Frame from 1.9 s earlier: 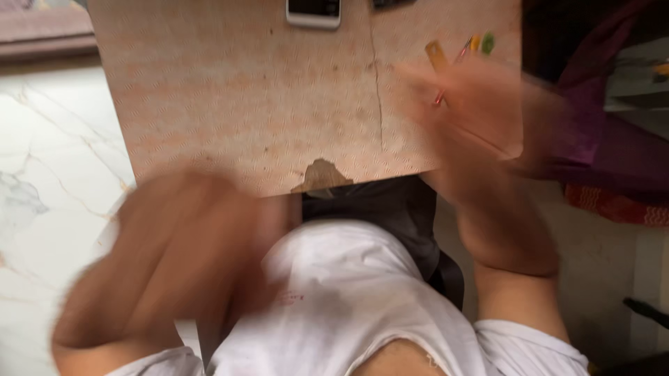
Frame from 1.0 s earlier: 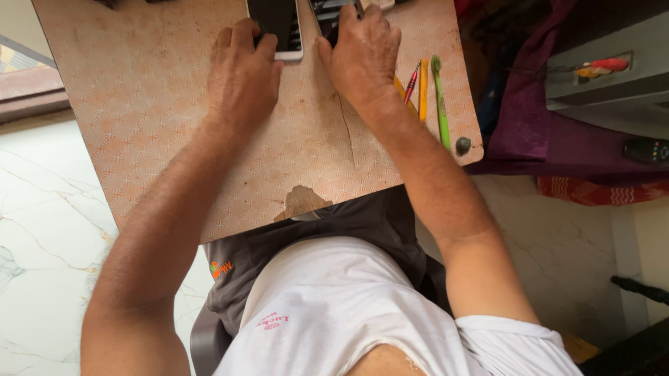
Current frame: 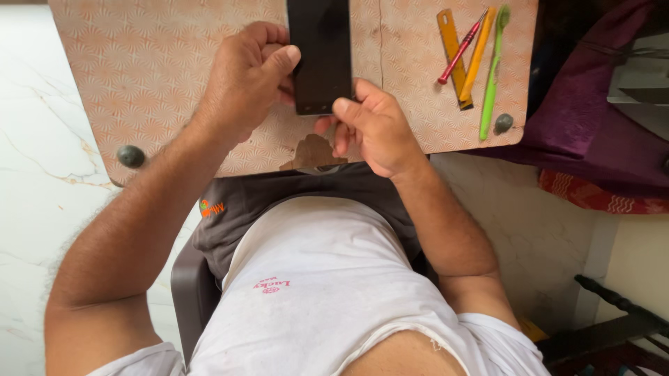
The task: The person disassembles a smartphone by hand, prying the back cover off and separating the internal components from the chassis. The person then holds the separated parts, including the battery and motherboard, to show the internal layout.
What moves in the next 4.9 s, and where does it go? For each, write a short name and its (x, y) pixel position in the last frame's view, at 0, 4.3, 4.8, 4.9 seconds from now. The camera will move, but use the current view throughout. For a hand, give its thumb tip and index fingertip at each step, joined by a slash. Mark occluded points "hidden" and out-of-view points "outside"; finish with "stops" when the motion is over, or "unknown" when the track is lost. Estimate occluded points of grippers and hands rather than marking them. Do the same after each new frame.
black Oppo smartphone: (321, 54) (256, 81) (312, 90) (276, 63)
left hand: (291, 52)/(295, 47) (235, 21)/(325, 33) (251, 29)/(304, 36) (234, 23)/(282, 28)

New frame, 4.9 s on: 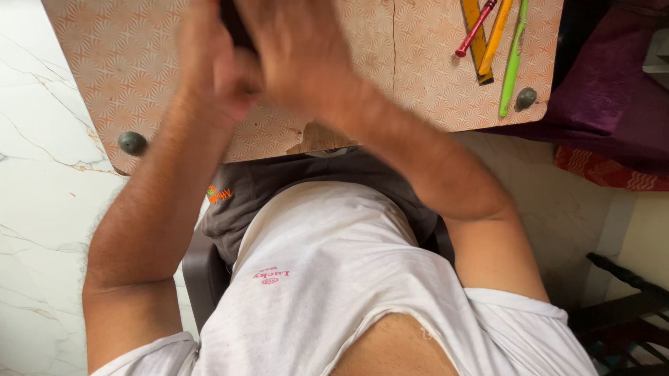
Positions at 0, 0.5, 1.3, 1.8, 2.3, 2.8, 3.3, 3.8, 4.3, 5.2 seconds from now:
black Oppo smartphone: (238, 26) (258, 20) (232, 18) (223, 48) (250, 46) (316, 22) (342, 9) (336, 32) (323, 45) (336, 40)
left hand: outside outside outside outside outside (223, 3)/(262, 0) (286, 56)/(289, 29) (319, 44)/(291, 9) (311, 32)/outside (304, 40)/(315, 11)
right hand: (227, 88)/outside (252, 16)/outside (220, 153)/(221, 47) (208, 130)/outside (282, 99)/(269, 45) (343, 37)/(354, 11) (343, 28)/outside (359, 18)/outside (340, 29)/outside outside

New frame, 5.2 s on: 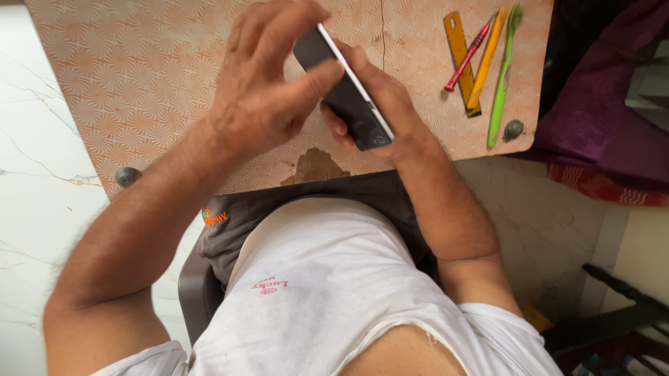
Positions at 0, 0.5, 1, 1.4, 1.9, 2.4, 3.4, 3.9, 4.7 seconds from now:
black Oppo smartphone: (345, 89) (325, 79) (318, 68) (313, 61) (320, 85) (324, 92) (329, 104) (325, 105) (331, 107)
left hand: (315, 86)/(330, 69) (305, 101)/(315, 90) (314, 100)/(308, 90) (314, 103)/(314, 91) (292, 59)/(262, 22) (293, 71)/(270, 41) (304, 96)/(277, 58) (301, 100)/(271, 58) (298, 96)/(292, 62)
right hand: (364, 48)/(312, 44) (334, 50)/(296, 34) (324, 44)/(296, 19) (315, 39)/(292, 17) (332, 79)/(299, 36) (336, 76)/(294, 50) (340, 87)/(292, 70) (333, 104)/(289, 61) (346, 80)/(297, 62)

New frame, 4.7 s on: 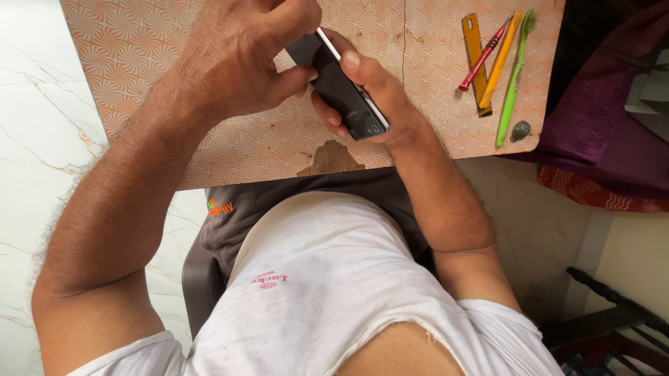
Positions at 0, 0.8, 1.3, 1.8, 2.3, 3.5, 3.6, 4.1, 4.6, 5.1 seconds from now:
black Oppo smartphone: (337, 84) (339, 80) (348, 93) (346, 89) (351, 93) (343, 88) (339, 86) (335, 89) (333, 104) (343, 98)
left hand: (303, 73)/(299, 34) (315, 88)/(332, 53) (328, 117)/(340, 81) (341, 136)/(360, 114) (355, 136)/(362, 118) (337, 126)/(341, 74) (331, 119)/(336, 69) (318, 105)/(311, 63) (315, 105)/(293, 50) (322, 96)/(293, 49)
right hand: (354, 54)/(303, 38) (351, 40)/(300, 37) (343, 42)/(310, 65) (320, 115)/(319, 55) (322, 102)/(319, 53) (360, 66)/(303, 35) (357, 68)/(302, 35) (353, 78)/(295, 46) (359, 91)/(299, 64) (363, 109)/(308, 52)

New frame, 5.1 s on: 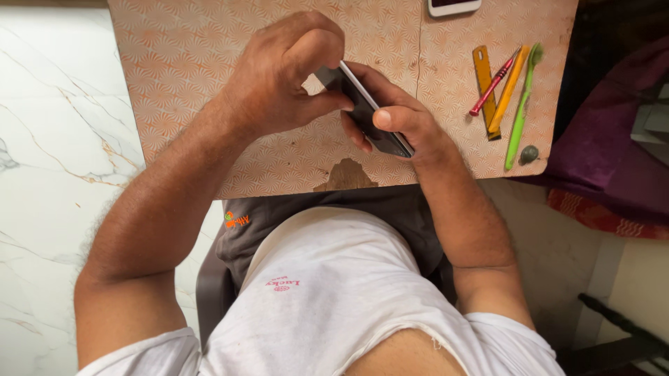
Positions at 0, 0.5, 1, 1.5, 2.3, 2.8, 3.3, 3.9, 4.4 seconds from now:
black Oppo smartphone: (364, 110) (362, 106) (358, 107) (356, 106) (365, 103) (362, 104) (365, 103) (364, 98) (353, 84)
left hand: (344, 108)/(323, 64) (347, 105)/(323, 61) (341, 106)/(316, 59) (337, 105)/(313, 61) (341, 106)/(322, 53) (337, 116)/(312, 61) (333, 114)/(330, 47) (340, 88)/(327, 50) (307, 28)/(352, 69)
right hand: (383, 117)/(333, 69) (381, 116)/(334, 64) (375, 112)/(329, 65) (375, 112)/(328, 67) (392, 95)/(334, 78) (385, 92)/(339, 93) (391, 92)/(336, 85) (428, 68)/(351, 69) (408, 70)/(394, 50)

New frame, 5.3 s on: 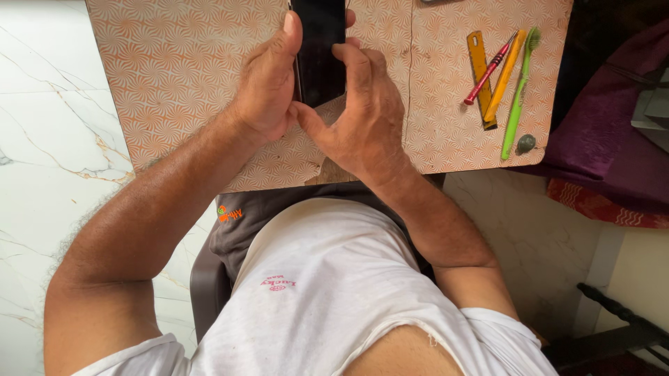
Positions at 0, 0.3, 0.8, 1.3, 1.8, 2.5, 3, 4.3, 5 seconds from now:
black Oppo smartphone: (319, 47) (309, 51) (304, 54) (302, 54) (298, 57) (310, 59) (312, 60) (313, 61) (309, 65)
left hand: (285, 20)/(339, 14) (264, 10)/(335, 21) (246, 10)/(322, 0) (246, 4)/(318, 6) (261, 1)/(302, 5) (309, 48)/(307, 2) (318, 88)/outside (308, 92)/(321, 11) (316, 52)/(316, 2)
right hand: (296, 107)/(340, 47) (291, 116)/(329, 52) (299, 116)/(327, 56) (299, 114)/(327, 55) (307, 110)/(327, 56) (306, 110)/(304, 48) (315, 119)/(317, 59) (318, 116)/(332, 51) (312, 116)/(338, 46)

